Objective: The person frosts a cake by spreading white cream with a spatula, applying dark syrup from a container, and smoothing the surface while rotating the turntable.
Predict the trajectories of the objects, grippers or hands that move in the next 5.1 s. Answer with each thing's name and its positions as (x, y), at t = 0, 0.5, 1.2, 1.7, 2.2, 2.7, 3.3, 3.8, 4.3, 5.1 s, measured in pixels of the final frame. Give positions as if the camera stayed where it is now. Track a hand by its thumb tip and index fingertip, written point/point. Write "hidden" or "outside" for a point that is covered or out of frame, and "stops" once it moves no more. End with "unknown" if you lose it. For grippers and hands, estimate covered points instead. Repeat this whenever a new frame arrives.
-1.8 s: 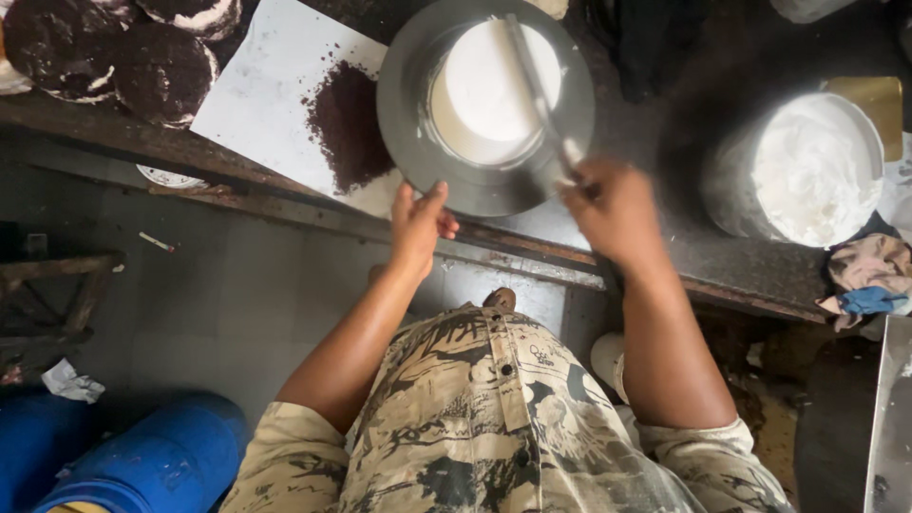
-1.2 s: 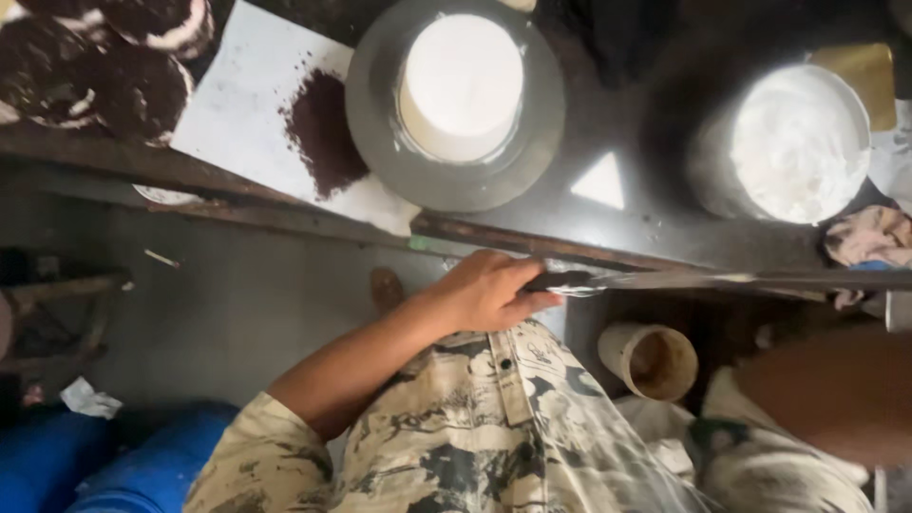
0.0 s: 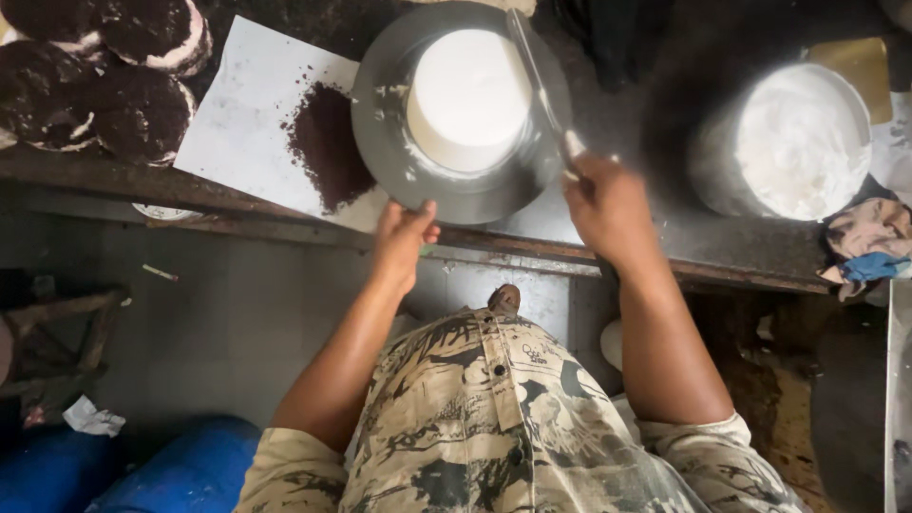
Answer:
long metal spatula with black handle: (567, 137) (466, 162) (560, 133) (581, 144) (530, 146) (617, 203) (588, 143) (581, 135) (503, 152) (584, 178)
round grey cake turntable: (462, 114) (436, 115) (436, 115) (456, 113) (465, 115) (450, 113) (450, 113) (466, 116) (461, 109) (440, 101)
round white frosted cake: (467, 98) (442, 97) (442, 97) (462, 92) (473, 98) (455, 95) (455, 95) (474, 100) (469, 91) (442, 85)
left hand: (432, 207)/(425, 197) (493, 270)/(492, 255) (520, 223)/(505, 230) (410, 187)/(412, 187) (418, 197)/(419, 202) (551, 269)/(545, 260) (541, 249)/(531, 242) (420, 201)/(403, 188) (429, 204)/(409, 183) (526, 267)/(518, 256)
right hand: (568, 183)/(574, 164) (498, 215)/(484, 188) (621, 188)/(645, 141) (581, 184)/(591, 175) (538, 189)/(549, 181) (616, 186)/(613, 167) (559, 182)/(589, 142) (580, 181)/(588, 164) (514, 196)/(523, 184) (822, 177)/(837, 159)

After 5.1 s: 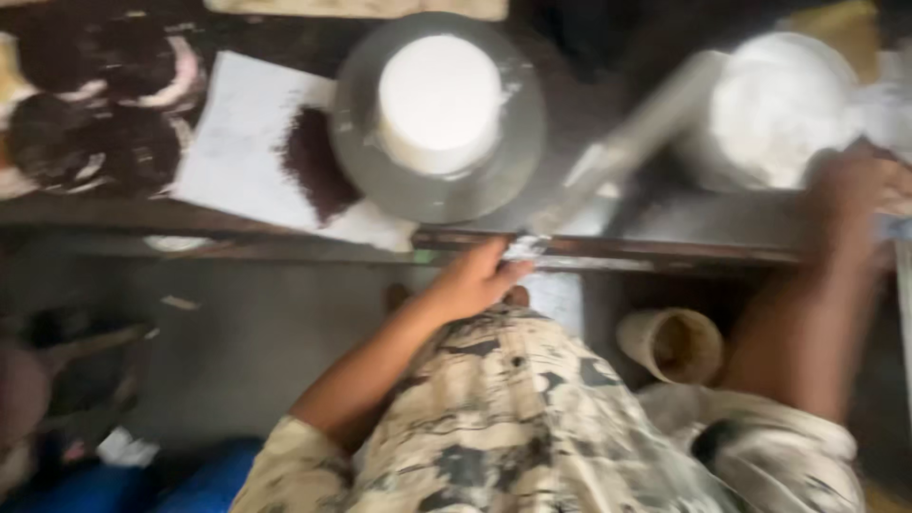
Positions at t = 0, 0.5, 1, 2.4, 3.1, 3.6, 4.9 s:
long metal spatula with black handle: (581, 185) (591, 148) (577, 142) (595, 194) (556, 180) (578, 109) (879, 256)
round grey cake turntable: (437, 118) (448, 124) (453, 130) (414, 182) stops
round white frosted cake: (439, 103) (452, 109) (460, 113) (416, 175) stops
black wiping cloth: (587, 34) (587, 34) (587, 34) (587, 34) (658, 10) (585, 80) (544, 26)
left hand: (530, 274)/(521, 264) (388, 152)/(339, 136) (383, 194)/(381, 178) (546, 281)/(536, 265) (554, 245)/(562, 248) (561, 149)/(566, 185) outside
right hand: (814, 171)/(828, 153) (584, 195)/(610, 144) (575, 173)/(584, 155) (796, 217)/(796, 200) (594, 82)/(600, 83) (569, 116)/(569, 112) (865, 284)/(885, 232)

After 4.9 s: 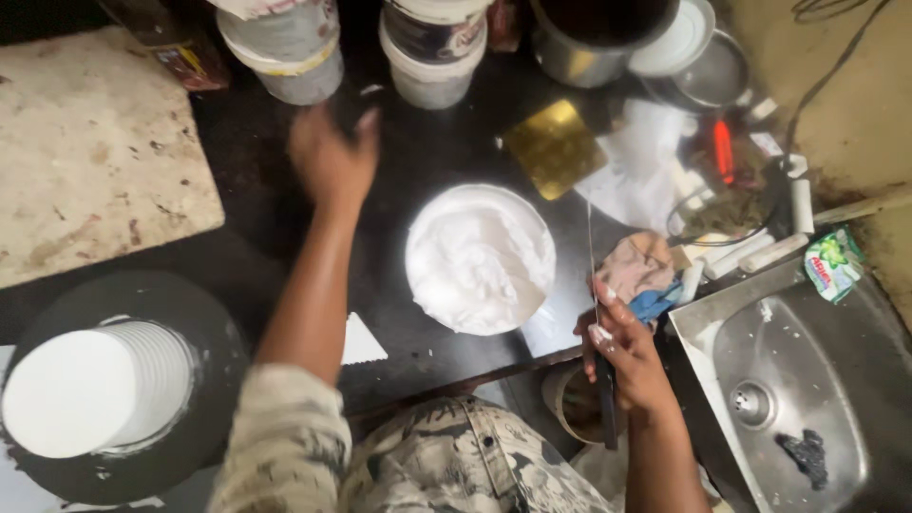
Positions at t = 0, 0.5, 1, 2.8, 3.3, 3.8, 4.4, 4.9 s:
long metal spatula with black handle: (596, 306) (640, 308) (631, 301) (588, 315) (582, 294) (452, 323) (518, 179) (475, 219)
plastic tub of dark syrup: (433, 21) (465, 20) (454, 34) (365, 173) stops
round white plastic lid: hidden outside (441, 1) (337, 215) (393, 178) (465, 131) stops
left hand: (370, 125)/(334, 115) outside (418, 8)/(406, 3) (361, 261)/(342, 224) unknown
right hand: (592, 333)/(596, 285) (629, 319)/(641, 271) (623, 310)/(634, 263) (583, 327)/(578, 266) (581, 334)/(573, 305) (473, 340)/(453, 328) (513, 183)/(513, 172) (481, 223)/(483, 230)

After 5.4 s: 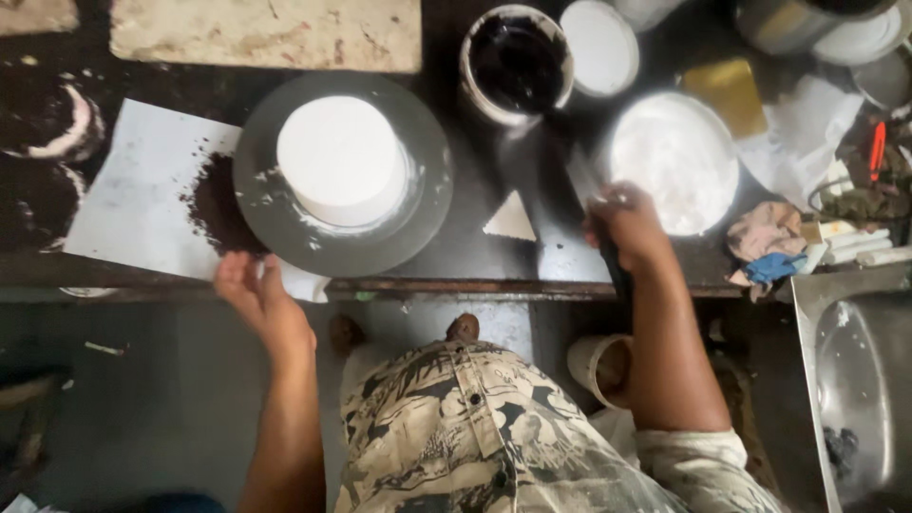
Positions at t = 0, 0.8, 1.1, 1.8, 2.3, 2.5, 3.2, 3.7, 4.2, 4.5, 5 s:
long metal spatula with black handle: (587, 192) (509, 186) (504, 185) (492, 190) (462, 204) (456, 197) (578, 122) (573, 174) (640, 128) (572, 154) (617, 210)
round grey cake turntable: (343, 175) (408, 169) (407, 172) (406, 172) (401, 174) (399, 175) (401, 172) (400, 178) stops
round white frosted cake: (341, 160) (415, 154) (416, 157) (412, 156) (405, 159) (402, 159) (404, 157) (401, 163) stops
left hand: (273, 263)/(234, 254) (326, 232)/(322, 221) (319, 232)/(318, 222) (316, 237)/(309, 226) (333, 246)/(310, 226) (332, 247)/(309, 228) (330, 244)/(308, 223) (305, 227)/(292, 211) (299, 219)/(301, 204) (304, 225)/(302, 209) (300, 219)/(299, 203)
right hand: (593, 199)/(599, 193) (527, 204)/(518, 179) (522, 207)/(510, 183) (512, 210)/(500, 192) (473, 212)/(462, 190) (468, 202)/(448, 185) (576, 157)/(582, 135) (586, 189)/(580, 188) (618, 121)/(621, 132) (580, 156)/(573, 166) (624, 217)/(622, 215)

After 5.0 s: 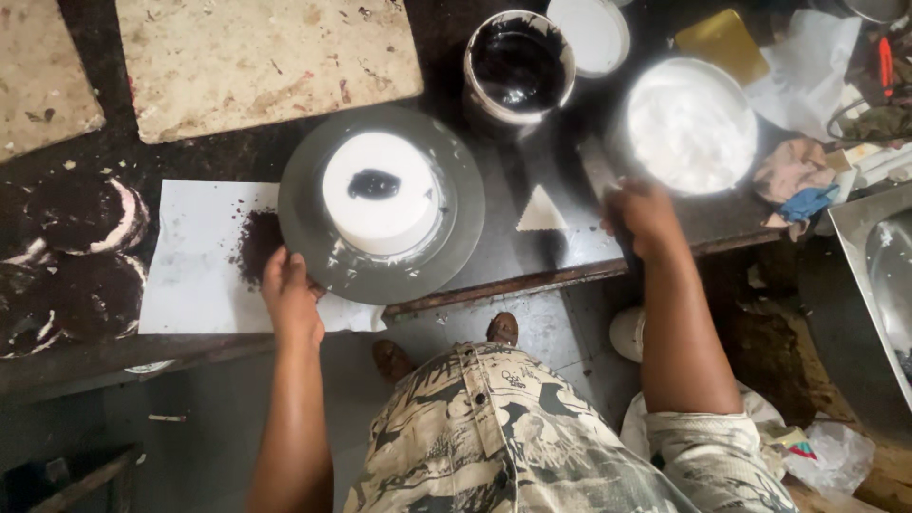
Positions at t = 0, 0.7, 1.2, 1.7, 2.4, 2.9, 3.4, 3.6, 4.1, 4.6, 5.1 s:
long metal spatula with black handle: (603, 182) (486, 202) (462, 178) (453, 199) (439, 212) (532, 105) (587, 142) (568, 161) (487, 189) (471, 199) (475, 204)
round grey cake turntable: (382, 205) (396, 195) (393, 193) (392, 194) (391, 198) (387, 198) (392, 197) (391, 193) (392, 194) (392, 185) (393, 184)
round white frosted cake: (380, 191) (399, 179) (395, 178) (395, 179) (394, 182) (390, 181) (393, 181) (392, 177) (394, 178) (399, 169) (398, 167)
left hand: (296, 258)/(294, 243) (315, 253)/(310, 239) (326, 261)/(319, 247) (326, 264)/(318, 251) (323, 267)/(315, 251) (321, 266)/(309, 251) (315, 254)/(309, 241) (315, 256)/(307, 243) (293, 222)/(287, 217) (407, 305)/(375, 278) (395, 310)/(372, 279)
right hand: (611, 187)/(610, 186) (506, 210)/(493, 196) (490, 206)/(474, 185) (464, 203)/(453, 203) (453, 212)/(433, 218) (540, 125)/(528, 108) (594, 164)/(590, 155) (574, 192)/(575, 190) (513, 214)/(505, 203) (495, 223)/(485, 211) (490, 225)/(486, 215)

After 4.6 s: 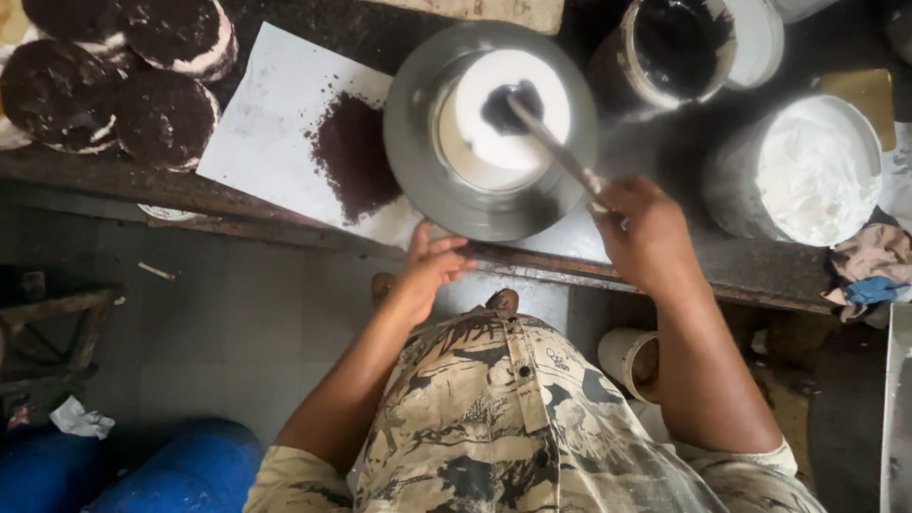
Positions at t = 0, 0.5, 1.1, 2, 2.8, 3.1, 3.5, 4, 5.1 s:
long metal spatula with black handle: (587, 180) (588, 186) (583, 189) (580, 192) (580, 195) (578, 199) (617, 197) (671, 189) (585, 170)
left hand: (462, 258)/(435, 218) (447, 258)/(431, 217) (421, 221)/(409, 188) (422, 234)/(417, 199) (423, 237)/(420, 204) (426, 238)/(420, 204) (417, 233)/(423, 206) (367, 214)/(378, 197) (462, 266)/(461, 249)
right hand: (601, 214)/(596, 198) (594, 214)/(594, 202) (593, 218)/(591, 208) (587, 221)/(590, 212) (589, 224)/(586, 212) (585, 227)/(583, 216) (621, 217)/(608, 202) (672, 201)/(668, 197) (595, 209)/(592, 192)

